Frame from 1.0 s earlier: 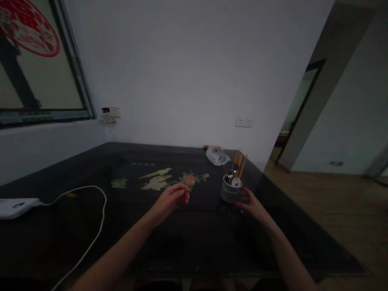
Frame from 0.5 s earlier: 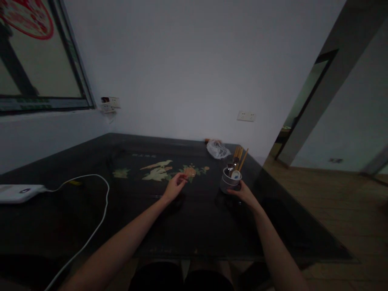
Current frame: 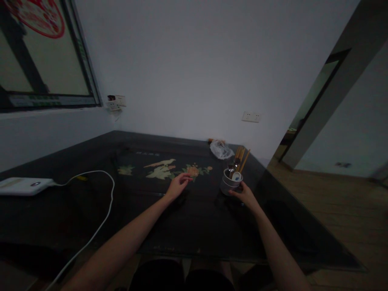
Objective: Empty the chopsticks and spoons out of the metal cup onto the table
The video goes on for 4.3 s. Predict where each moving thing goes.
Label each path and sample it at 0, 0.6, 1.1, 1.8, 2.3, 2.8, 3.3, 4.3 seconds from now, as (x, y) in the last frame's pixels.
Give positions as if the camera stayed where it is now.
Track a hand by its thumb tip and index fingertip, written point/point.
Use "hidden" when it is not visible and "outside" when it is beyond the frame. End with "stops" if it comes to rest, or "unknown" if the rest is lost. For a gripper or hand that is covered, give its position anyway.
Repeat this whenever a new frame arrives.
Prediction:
metal cup: (231, 183) (216, 184) (199, 184) stops
bunch of wooden chopsticks and metal spoons: (239, 159) (223, 159) (204, 158) stops
white soup spoon: (237, 177) (222, 178) (203, 178) stops
left hand: (189, 180)/(191, 176) (190, 179)/(192, 182) (186, 175)/(189, 174) (190, 177)/(194, 174) (200, 195)/(197, 178) stops
right hand: (229, 190)/(232, 182) (215, 193)/(218, 182) (200, 194)/(201, 179) (207, 184)/(209, 171) (209, 178)/(211, 171) (198, 172)/(197, 168) (195, 173)/(192, 168) (196, 165)/(196, 168)

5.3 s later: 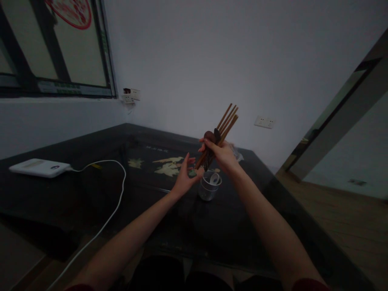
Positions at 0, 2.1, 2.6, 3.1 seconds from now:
bunch of wooden chopsticks and metal spoons: (216, 139) (170, 173) (169, 176) (168, 180)
left hand: (203, 175)/(190, 154) (171, 179)/(165, 186) (166, 182)/(163, 187) (167, 184)/(160, 190)
right hand: (204, 140)/(201, 142) (165, 170)/(166, 176) (164, 175)/(166, 177) (166, 180)/(168, 180)

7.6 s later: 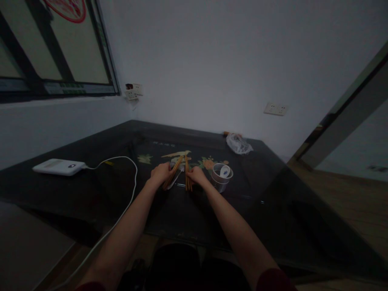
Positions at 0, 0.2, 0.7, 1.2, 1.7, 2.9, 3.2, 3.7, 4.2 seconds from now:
left hand: (174, 171)/(170, 172) (174, 170)/(170, 172) (171, 167)/(170, 169) (168, 168)/(165, 170) (169, 168)/(165, 167) (179, 163)/(181, 161) (193, 171)/(197, 170) (202, 181)/(207, 181) (201, 182)/(206, 182)
right hand: (187, 174)/(189, 178) (187, 174)/(189, 176) (180, 170)/(182, 174) unknown

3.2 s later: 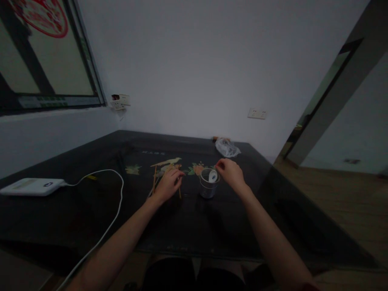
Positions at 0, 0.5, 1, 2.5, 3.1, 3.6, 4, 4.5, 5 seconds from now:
metal cup: (209, 184) (209, 184) (209, 184) (209, 184) (209, 184) (209, 184) (209, 183) (207, 182) (206, 174)
white soup spoon: (213, 176) (213, 176) (212, 176) (168, 190) stops
left hand: (181, 179)/(185, 177) (190, 188)/(195, 187) (190, 189)/(194, 189) (167, 169)/(171, 166) (170, 170)/(173, 168) (193, 188)/(196, 179) (208, 191)/(206, 177) (209, 195)/(203, 180) (206, 187)/(199, 173)
right hand: (217, 168)/(217, 168) (215, 173)/(216, 170) (214, 172)/(217, 171) (172, 177)/(173, 177) (176, 186)/(174, 188) (231, 173)/(229, 173) (217, 188)/(216, 181) (214, 190)/(211, 184) (216, 183)/(214, 180)

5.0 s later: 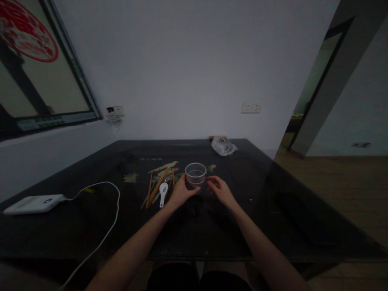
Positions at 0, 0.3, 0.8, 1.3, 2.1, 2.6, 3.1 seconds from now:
metal cup: (196, 176) (167, 162) (136, 173) (139, 175) (142, 176) stops
left hand: (199, 188)/(191, 176) (173, 173)/(165, 163) (142, 178)/(133, 174) (144, 182)/(136, 176) (148, 183)/(139, 175) (148, 184)/(139, 176) (124, 169)/(118, 168)
right hand: (208, 184)/(207, 180) (208, 183)/(207, 183) (206, 186)/(205, 191) (206, 186)/(206, 190) (204, 190)/(204, 194) stops

